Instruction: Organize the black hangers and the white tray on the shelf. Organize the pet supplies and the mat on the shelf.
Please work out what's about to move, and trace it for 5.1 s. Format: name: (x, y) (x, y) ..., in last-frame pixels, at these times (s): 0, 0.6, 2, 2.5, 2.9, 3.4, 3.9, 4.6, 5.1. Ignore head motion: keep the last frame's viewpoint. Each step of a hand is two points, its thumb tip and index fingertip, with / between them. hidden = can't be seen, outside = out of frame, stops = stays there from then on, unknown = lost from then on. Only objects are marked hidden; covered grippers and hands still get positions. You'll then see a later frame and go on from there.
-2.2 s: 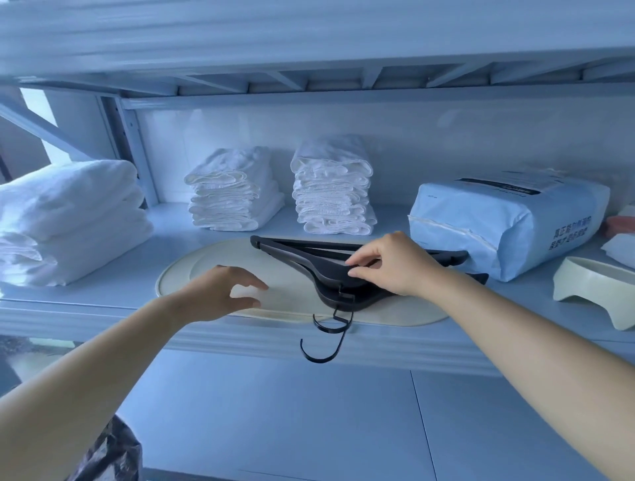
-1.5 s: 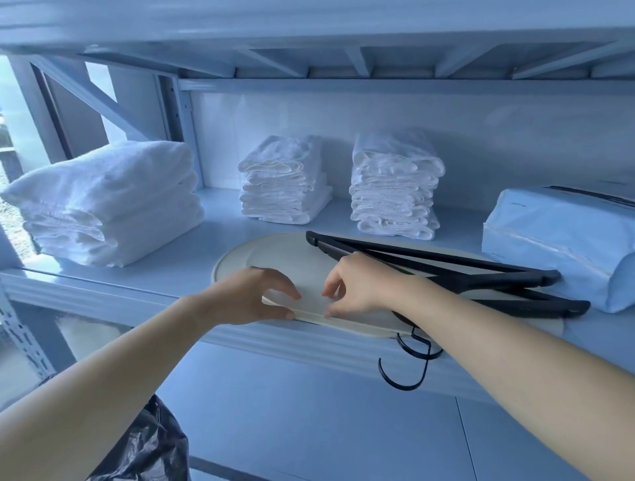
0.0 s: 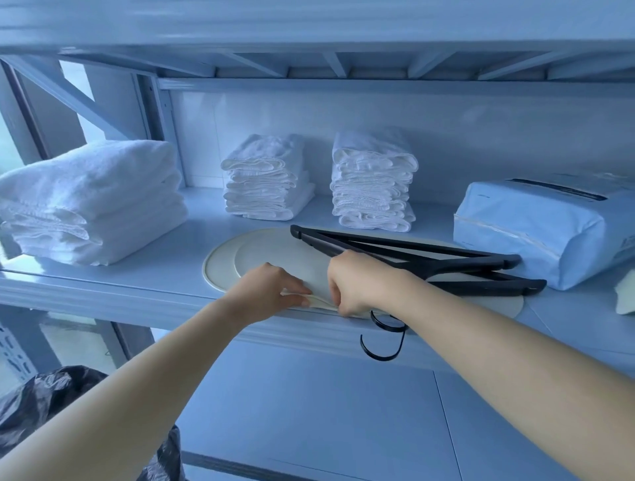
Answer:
left hand: (305, 301)/(310, 291) (299, 296)/(306, 293) (306, 306)/(311, 298) (309, 299)/(316, 297) (310, 301)/(318, 296) (308, 298)/(324, 296) (345, 287)/(349, 272) (509, 271)/(519, 255) (577, 262)/(588, 251)
right hand: (347, 305)/(342, 303) (340, 312)/(337, 292) (338, 313)/(339, 304) (349, 311)/(344, 306) (346, 310)/(343, 303) (342, 307)/(332, 294) (367, 283)/(356, 276) (547, 287)/(532, 280) (615, 279)/(603, 273)

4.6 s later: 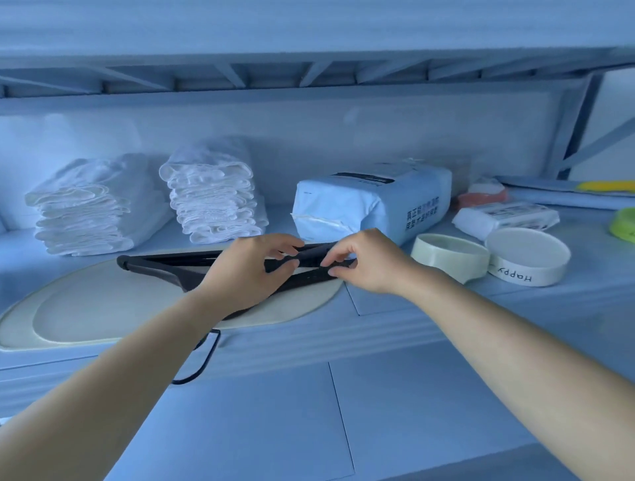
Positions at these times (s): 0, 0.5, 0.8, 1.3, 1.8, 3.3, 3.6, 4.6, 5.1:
blue honeycare pet pad package: (373, 203) (373, 203) (373, 203) (373, 206) (371, 207) (365, 206) (358, 203) (396, 196) (391, 178)
left hand: (294, 263)/(302, 247) (351, 242)/(358, 231) (339, 222)/(350, 209) (332, 213)/(341, 182) (324, 212)/(335, 176) (309, 203)/(319, 169) (307, 190)/(317, 163) (363, 174)/(377, 165) (369, 148)/(381, 142)
right hand: (331, 270)/(321, 266) (386, 249)/(379, 246) (380, 227)/(374, 211) (369, 212)/(370, 186) (369, 211)/(369, 184) (379, 198)/(364, 199) (387, 181)/(371, 180) (460, 216)/(442, 189) (447, 226)/(422, 170)

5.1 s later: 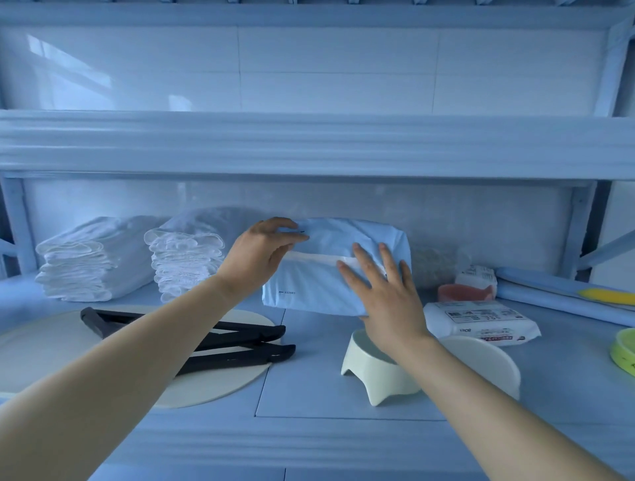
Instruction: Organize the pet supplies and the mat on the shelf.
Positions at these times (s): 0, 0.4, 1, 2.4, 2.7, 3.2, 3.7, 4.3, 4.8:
blue honeycare pet pad package: (335, 266) (336, 259) (336, 259) (335, 256) (334, 257) (335, 255) (326, 254) (325, 247) (325, 247)
left hand: (288, 242)/(304, 236) (298, 313)/(313, 263) (286, 274)/(306, 244) (314, 255)/(310, 197) (320, 260)/(312, 200) (311, 294)/(322, 250) (301, 291)/(316, 252) (351, 313)/(360, 291) (341, 362)/(374, 344)
right hand: (377, 326)/(348, 266) (362, 301)/(342, 255) (365, 275)/(367, 246) (353, 254)/(366, 197) (354, 255)/(366, 209) (354, 277)/(365, 232) (350, 280)/(353, 235) (371, 309)/(368, 287) (396, 350)/(387, 346)

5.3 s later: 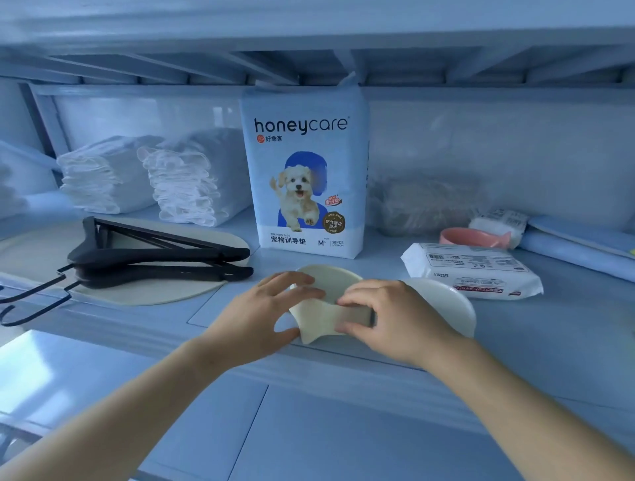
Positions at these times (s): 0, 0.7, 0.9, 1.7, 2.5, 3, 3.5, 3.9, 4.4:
cream cat-ear pet bowl: (328, 303) (327, 286) (319, 267) (290, 256) (304, 284) stops
white pet bowl: (437, 312) (437, 312) (437, 312) (437, 312) (437, 312) (437, 312) (437, 312) (437, 312) (418, 319)
left hand: (302, 331)/(324, 292) (312, 301)/(320, 263) (312, 284)/(308, 248) (289, 258)/(286, 216) (284, 302)/(283, 279) (281, 301)/(287, 279) (307, 305)/(317, 279) (424, 351)/(435, 318) (444, 359)/(442, 315)
right hand: (335, 323)/(334, 305) (348, 296)/(342, 257) (346, 295)/(344, 260) (283, 289)/(284, 290) (320, 293)/(312, 290) (311, 306)/(309, 297) (352, 311)/(358, 292) (453, 315)/(450, 299) (464, 343)/(445, 306)

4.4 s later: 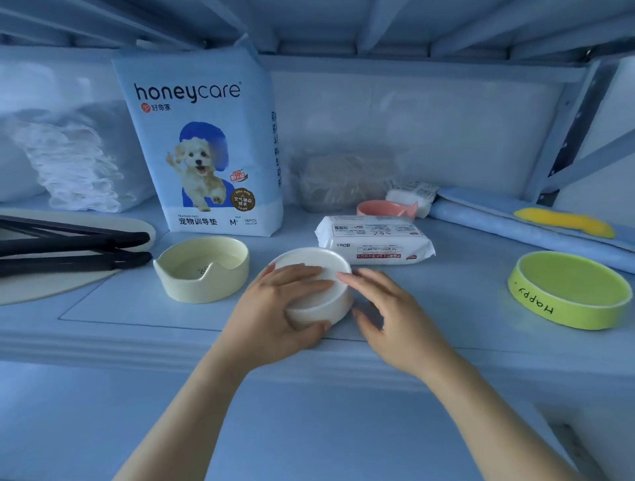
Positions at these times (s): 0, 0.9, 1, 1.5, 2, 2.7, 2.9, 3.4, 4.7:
white pet bowl: (310, 288) (324, 263) (322, 260) (318, 266) (313, 261) (315, 283) (320, 289) (318, 286) (295, 279)
left hand: (329, 323)/(332, 281) (340, 279)/(339, 237) (339, 267)/(334, 235) (314, 220)/(321, 216) (281, 228)/(303, 207) (311, 244)/(331, 237) (314, 250)/(329, 243) (333, 300)/(326, 300) (353, 239)/(362, 223)
right hand: (353, 306)/(336, 273) (356, 292)/(365, 243) (358, 283)/(365, 235) (354, 261)/(353, 220) (360, 257)/(360, 221) (351, 304)/(357, 280) (349, 308)/(353, 283) (341, 310)/(349, 279) (384, 255)/(382, 227)

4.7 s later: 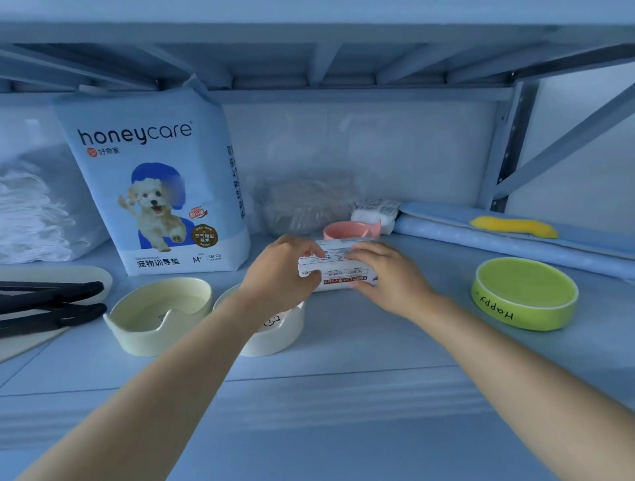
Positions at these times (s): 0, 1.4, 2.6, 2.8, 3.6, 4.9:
white wet wipes pack: (337, 264) (379, 270) (389, 294) stops
pink pet bowl: (351, 231) (351, 231) (351, 231) (351, 231) (352, 238) (343, 250)
left hand: (316, 268)/(324, 252) (376, 247)/(367, 238) (357, 271)/(375, 265) (359, 252)/(371, 252) (343, 250)/(344, 237) (412, 220)/(422, 217)
right hand: (350, 280)/(345, 252) (404, 266)/(402, 241) (391, 272)/(376, 265) (392, 252)/(377, 245) (370, 250)/(384, 240) (445, 241)/(434, 231)

